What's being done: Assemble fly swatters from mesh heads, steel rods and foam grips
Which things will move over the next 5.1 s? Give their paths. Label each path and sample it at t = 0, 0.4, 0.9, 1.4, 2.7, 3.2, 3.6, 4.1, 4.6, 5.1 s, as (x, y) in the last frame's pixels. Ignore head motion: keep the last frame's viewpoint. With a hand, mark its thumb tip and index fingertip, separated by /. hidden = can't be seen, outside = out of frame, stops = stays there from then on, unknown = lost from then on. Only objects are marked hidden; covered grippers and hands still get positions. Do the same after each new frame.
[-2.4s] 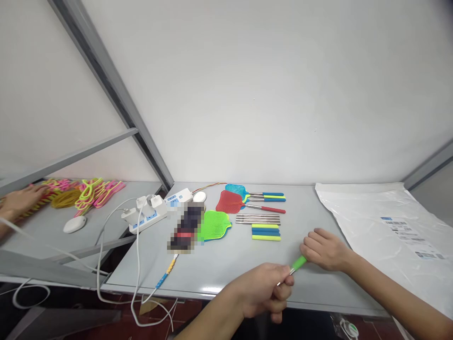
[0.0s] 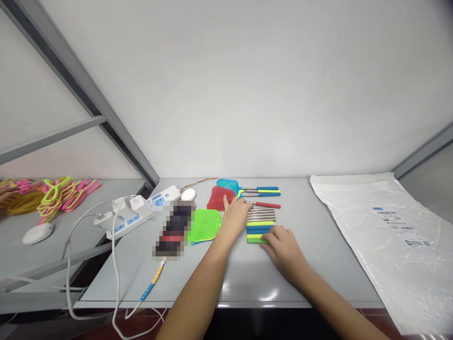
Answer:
green foam grip: (258, 241) (259, 242) (268, 231) stops
red mesh swatter head: (220, 198) (220, 198) (220, 198) (220, 198) (255, 174) (252, 177) (255, 177) (238, 197) (246, 195) (242, 195)
steel rod: (251, 203) (251, 203) (251, 203) (251, 203) (280, 191) (278, 193) (281, 194) (269, 206) (276, 206) (273, 205)
left hand: (248, 207)/(253, 211) (247, 220)/(254, 219) (258, 253)/(260, 243) (269, 256)/(267, 242) (280, 225)/(274, 203) (278, 231)/(270, 206) (276, 235)/(269, 210) (225, 243)/(218, 220) (223, 234)/(220, 217) (226, 231)/(223, 214)
right hand: (264, 242)/(264, 241) (264, 244)/(264, 240) (270, 222)/(269, 221) (249, 204)/(250, 204) (287, 196)/(283, 196) (285, 199)/(281, 197) (288, 200)/(283, 197) (275, 213)/(274, 208) stops

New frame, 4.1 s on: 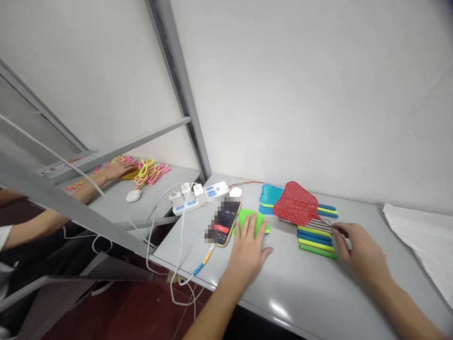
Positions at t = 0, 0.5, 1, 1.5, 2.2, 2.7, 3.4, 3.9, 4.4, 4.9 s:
red mesh swatter head: (295, 204) (303, 205) (298, 204) (293, 203) (291, 255) (234, 227) (257, 217) (259, 214) (259, 220) (256, 217)
steel rod: (326, 223) (334, 227) (330, 224) (326, 223) (324, 263) (414, 252) (283, 220) (281, 221) (281, 224) (296, 228)
red foam grip: hidden hidden hidden (386, 254) (424, 296) outside hidden hidden hidden (353, 271)
left hand: (271, 247)/(266, 221) (268, 237)/(266, 219) (272, 235)/(270, 217) (275, 234)/(272, 217) (283, 242)/(284, 262) (243, 228)/(244, 237) (247, 210)/(250, 207) (263, 218)/(242, 200) (263, 223)/(249, 209) (267, 225)/(263, 215)
right hand: (335, 233)/(334, 227) (340, 234)/(340, 229) (339, 232)/(337, 227) (335, 231)/(332, 224) (338, 266)/(334, 272) (414, 264)/(401, 259) (279, 222)/(279, 221) (278, 222)/(281, 227) (278, 227)/(279, 231) (293, 229)/(296, 234)

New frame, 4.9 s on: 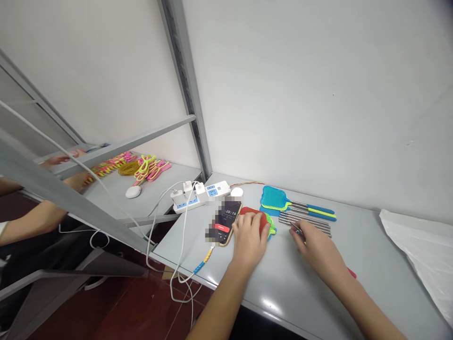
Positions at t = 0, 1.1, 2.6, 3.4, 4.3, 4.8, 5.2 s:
steel rod: (297, 230) (308, 264) hidden (345, 301) (323, 214) (321, 222) (327, 232)
red foam grip: (351, 273) (338, 277) hidden (350, 301) (311, 256) (314, 256) (320, 255)
left hand: (269, 226)/(265, 216) (293, 255)/(293, 262) (333, 244)/(334, 244) (352, 312)/(332, 318) (314, 215)/(304, 221) (308, 220)/(310, 219) (311, 227)/(312, 229)
right hand: (294, 230)/(297, 235) (338, 280)/(342, 287) (352, 247)/(352, 261) (351, 302)/(350, 306) (311, 256)/(314, 261) (313, 255)/(315, 253) (321, 255)/(325, 246)

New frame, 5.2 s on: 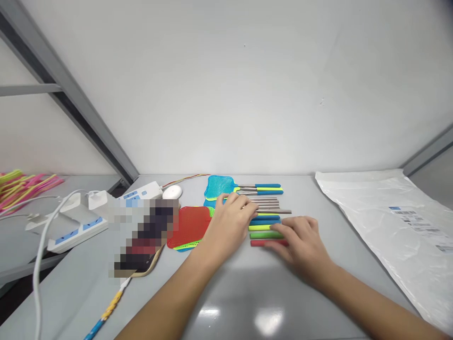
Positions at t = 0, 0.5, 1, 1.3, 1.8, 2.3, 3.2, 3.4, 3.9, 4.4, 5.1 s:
steel rod: (270, 212) (264, 206) (242, 209) (242, 209) (242, 209) (242, 209) hidden hidden hidden hidden hidden
blue mesh swatter head: (220, 186) (220, 186) (220, 186) (220, 186) (220, 186) (220, 186) (218, 169) (233, 175) (280, 284) (250, 292) (190, 231)
steel rod: hidden hidden (247, 187) (247, 187) (247, 187) (247, 187) (253, 178) (273, 186) (326, 276) (300, 288) (279, 275)
blue foam grip: hidden hidden (263, 187) (263, 187) (263, 187) (263, 187) (271, 181) (295, 193) (416, 288) (394, 300) (321, 269)
left hand: (255, 212)/(258, 213) (256, 208)/(258, 198) (293, 252)/(280, 216) (288, 253)/(272, 212) (287, 263)/(270, 211) (285, 261)/(272, 212) (284, 252)/(275, 213) (275, 236)/(281, 222) (267, 245)/(262, 234) (217, 249)/(214, 235) (180, 212)/(180, 204)
right hand: (270, 240)/(273, 228) (275, 207)/(272, 208) (265, 196)/(259, 192) (266, 195)/(260, 197) (267, 197)/(260, 199) (270, 195)/(260, 195) (267, 183)/(266, 183) (290, 196)/(288, 194) (332, 278)/(321, 268) (321, 285)/(311, 286) (258, 268)/(254, 261)

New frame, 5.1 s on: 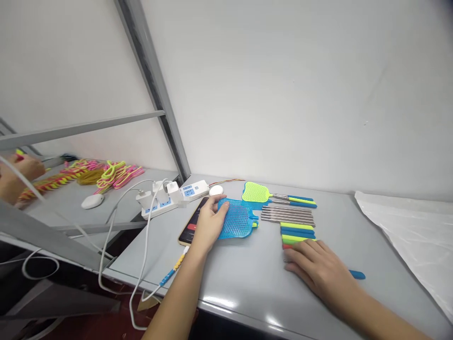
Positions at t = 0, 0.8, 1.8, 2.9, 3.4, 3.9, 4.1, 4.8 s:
steel rod: (311, 270) (293, 257) (293, 257) (293, 257) (293, 257) (303, 253) (304, 259) (317, 288)
blue foam grip: (355, 275) hidden (351, 269) hidden hidden (336, 261) (331, 264) (330, 291)
left hand: (231, 202)/(227, 197) (223, 205)/(222, 192) (243, 226)/(246, 208) (250, 223)/(255, 207) (255, 210)/(255, 197) (296, 262)/(300, 258) (300, 261)/(305, 257) (308, 289)/(304, 299)
right hand: (290, 261)/(286, 256) (251, 218)/(249, 218) (251, 222)/(248, 216) (269, 235)/(260, 221) (288, 239)/(281, 233) (335, 268)/(337, 264) (332, 268)/(333, 269) (329, 295)/(345, 307)

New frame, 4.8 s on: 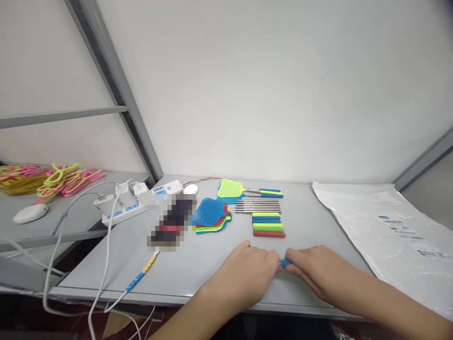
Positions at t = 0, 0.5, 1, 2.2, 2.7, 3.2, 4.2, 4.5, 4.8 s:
steel rod: (278, 263) (265, 277) hidden (266, 230) (279, 246) (275, 231) (231, 223) (242, 202) (258, 199)
blue foam grip: (287, 263) (277, 274) hidden (278, 226) (293, 242) (291, 228) (316, 223) (271, 240) (268, 241)
left hand: (271, 266)/(268, 275) (261, 285)/(249, 293) (274, 207)/(276, 210) (269, 231)/(255, 248) (276, 253)/(267, 260) (276, 236)/(262, 248) (243, 223)/(223, 231) (243, 203)/(237, 220) (253, 204)/(249, 213)
right hand: (287, 267)/(299, 274) (280, 271)/(286, 267) (286, 207)/(293, 218) (278, 234)/(290, 226) (293, 250)/(299, 236) (293, 235)/(303, 231) (311, 222)/(314, 229) (281, 252)/(266, 238) (279, 246)/(273, 246)

